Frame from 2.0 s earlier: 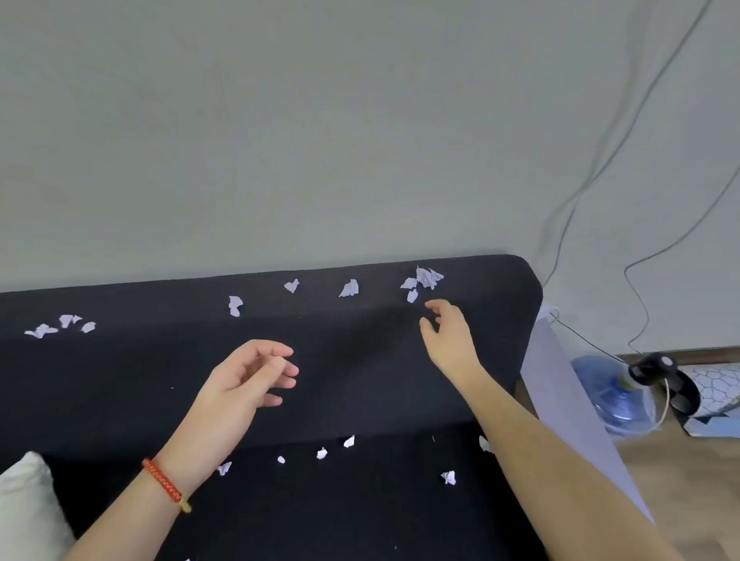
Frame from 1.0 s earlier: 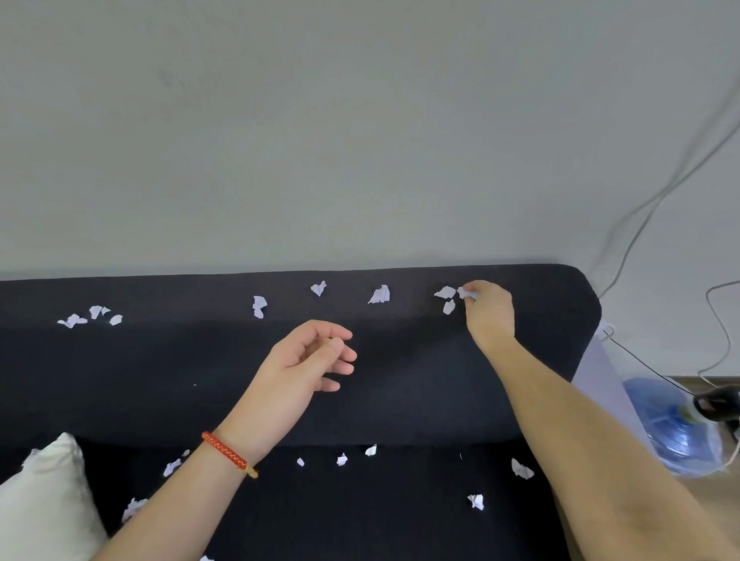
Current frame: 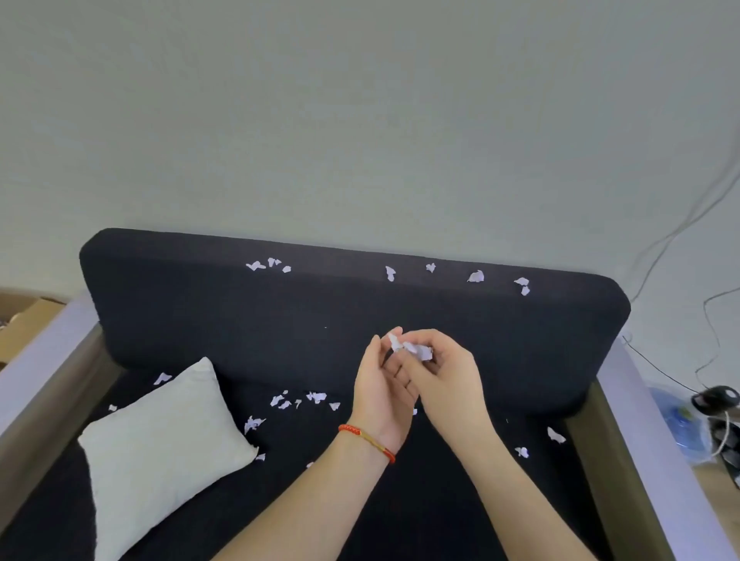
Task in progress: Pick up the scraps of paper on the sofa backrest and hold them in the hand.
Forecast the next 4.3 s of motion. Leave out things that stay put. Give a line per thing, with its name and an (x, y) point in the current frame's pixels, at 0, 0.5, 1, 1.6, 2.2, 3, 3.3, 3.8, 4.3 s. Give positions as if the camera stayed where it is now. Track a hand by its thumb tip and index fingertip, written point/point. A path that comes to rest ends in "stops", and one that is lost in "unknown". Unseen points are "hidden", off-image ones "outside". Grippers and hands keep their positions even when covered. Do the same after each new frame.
bunch of white paper scraps: (412, 348) (301, 453) (341, 467) (501, 372) (511, 337) (517, 332) (518, 336) (488, 326) (414, 378)
pair of white paper scraps: (523, 286) (523, 286) (523, 286) (523, 286) (523, 285) (517, 286) (529, 283) (524, 276) (430, 371)
left hand: (384, 339)/(407, 335) (309, 412)/(321, 423) (344, 426)/(357, 432) (481, 347)/(501, 348) (493, 323)/(504, 319) (498, 320)/(510, 314) (500, 321)/(511, 317) (474, 305)/(488, 300) (404, 350)/(422, 347)
right hand: (402, 348)/(397, 346) (307, 457)/(289, 445) (369, 447)/(344, 438) (537, 292)/(532, 282) (531, 290)/(527, 276) (530, 285)/(535, 293) (534, 280)/(533, 282) (536, 277)/(534, 278) (429, 373)/(425, 370)

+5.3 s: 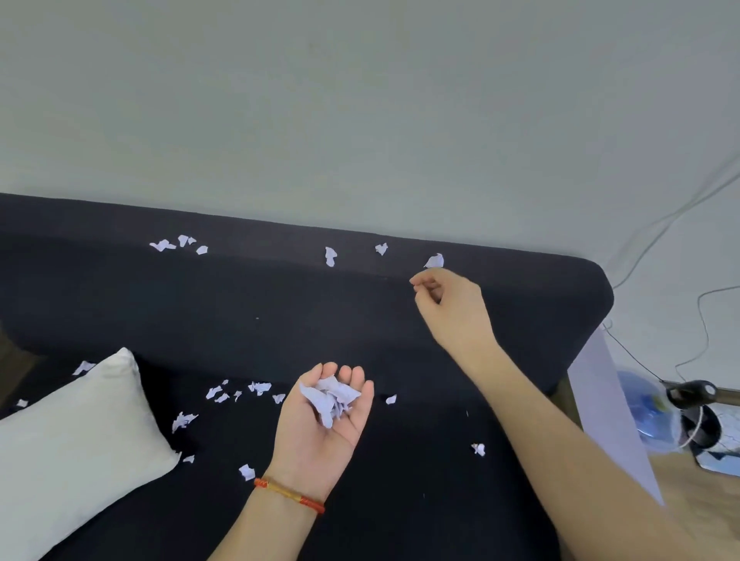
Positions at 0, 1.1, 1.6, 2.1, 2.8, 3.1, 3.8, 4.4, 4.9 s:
bunch of white paper scraps: (330, 400) (369, 361) (348, 389) (265, 493) (246, 522) (266, 452) (267, 403) (252, 407) (230, 415)
white paper scrap: (435, 261) (437, 267) (391, 327) (277, 478) hidden hidden hidden hidden hidden
left hand: (329, 365)/(339, 369) (357, 338)/(379, 333) (332, 344)/(365, 348) (264, 437)/(293, 464) (244, 474)/(267, 479) (251, 412)/(285, 403) (242, 373)/(275, 361) (227, 378)/(257, 366) (200, 389)/(230, 371)
right hand: (426, 289)/(411, 284) (438, 266)/(433, 262) (387, 332)/(387, 318) (276, 480)/(259, 471) (326, 403)/(323, 386) (386, 290)/(380, 275) (378, 254)/(368, 244) (332, 247)/(325, 251) (344, 266)/(328, 259)

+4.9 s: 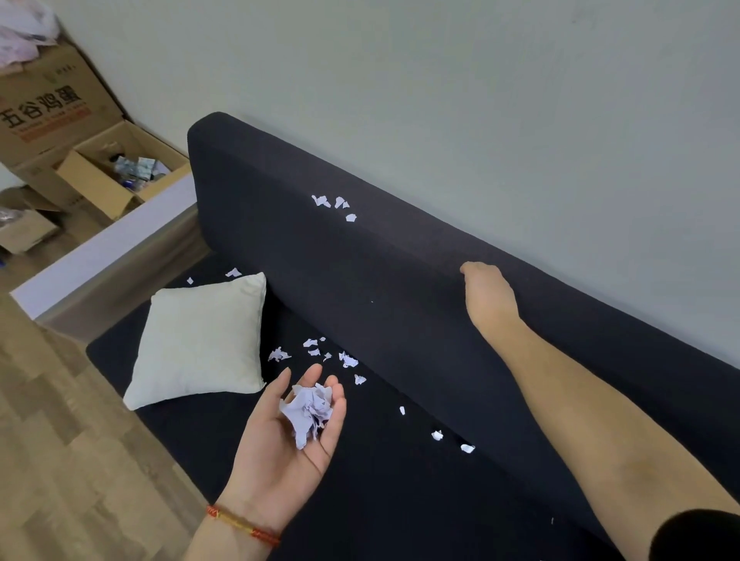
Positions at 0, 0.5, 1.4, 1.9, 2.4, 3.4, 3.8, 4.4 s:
bunch of white paper scraps: (306, 412) (278, 402) (111, 394) hidden hidden (160, 270) (167, 272) (176, 274)
oblong white paper scrap: (470, 278) (469, 290) (143, 362) hidden hidden hidden hidden hidden
left hand: (292, 371)/(325, 364) (259, 363)/(288, 356) (98, 338)/(133, 365) unknown
right hand: (485, 292)/(470, 277) (478, 299)/(468, 293) (127, 368)/(95, 368) unknown

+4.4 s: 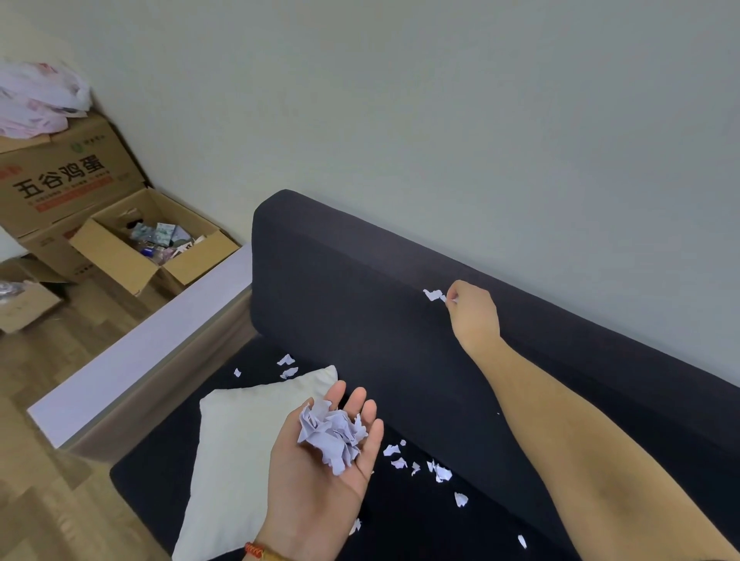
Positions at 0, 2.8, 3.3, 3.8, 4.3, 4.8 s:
bunch of white paper scraps: (332, 435) hidden hidden hidden (347, 472) outside
cluster of small white paper scraps: (439, 296) hidden hidden hidden (409, 436) outside

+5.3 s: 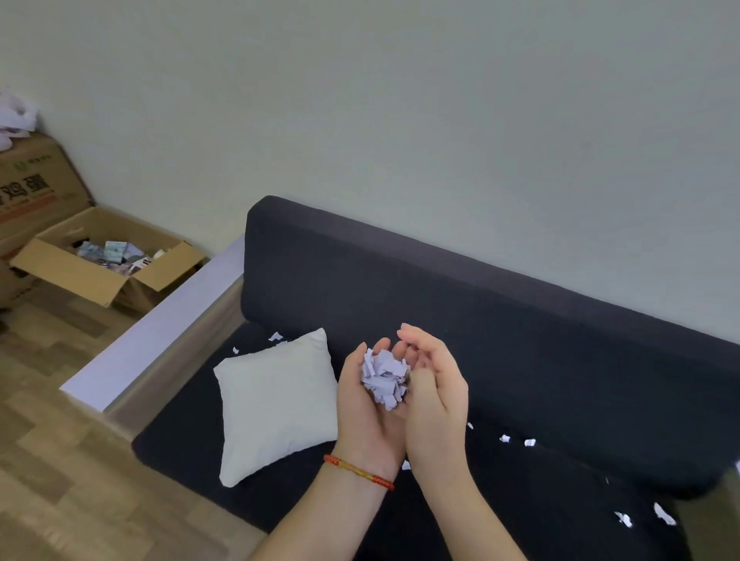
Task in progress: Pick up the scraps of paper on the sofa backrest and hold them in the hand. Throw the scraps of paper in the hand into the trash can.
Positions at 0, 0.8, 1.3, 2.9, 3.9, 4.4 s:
bunch of white paper scraps: (385, 377) outside outside (28, 318) (135, 364) (135, 364)
left hand: (367, 354)/(390, 344) outside outside outside/(14, 290) (105, 363)/(110, 373) (85, 322)/(93, 327)
right hand: (418, 370)/(398, 338) outside outside (6, 288)/(17, 290) (122, 365)/(122, 375) (94, 332)/(96, 327)

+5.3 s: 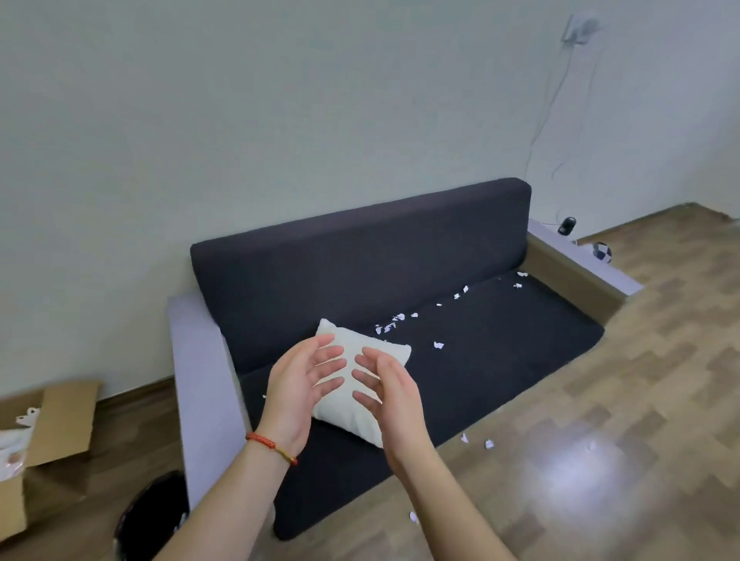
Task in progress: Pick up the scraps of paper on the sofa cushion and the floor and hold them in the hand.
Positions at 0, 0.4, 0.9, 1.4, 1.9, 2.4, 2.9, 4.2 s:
left hand: (324, 339)/(336, 337) (440, 335)/(457, 334) (539, 273)/(551, 269) (591, 236)/(601, 232) (610, 225)/(614, 221) (618, 210)/(622, 206) (591, 215)/(594, 211) (523, 260)/(526, 257)
right hand: (377, 358)/(359, 351) (517, 359)/(500, 351) (616, 299)/(601, 297) (656, 239)/(642, 239) (637, 228)/(628, 230) (630, 217)/(623, 220) (593, 227)/(588, 227) (525, 274)/(522, 272)

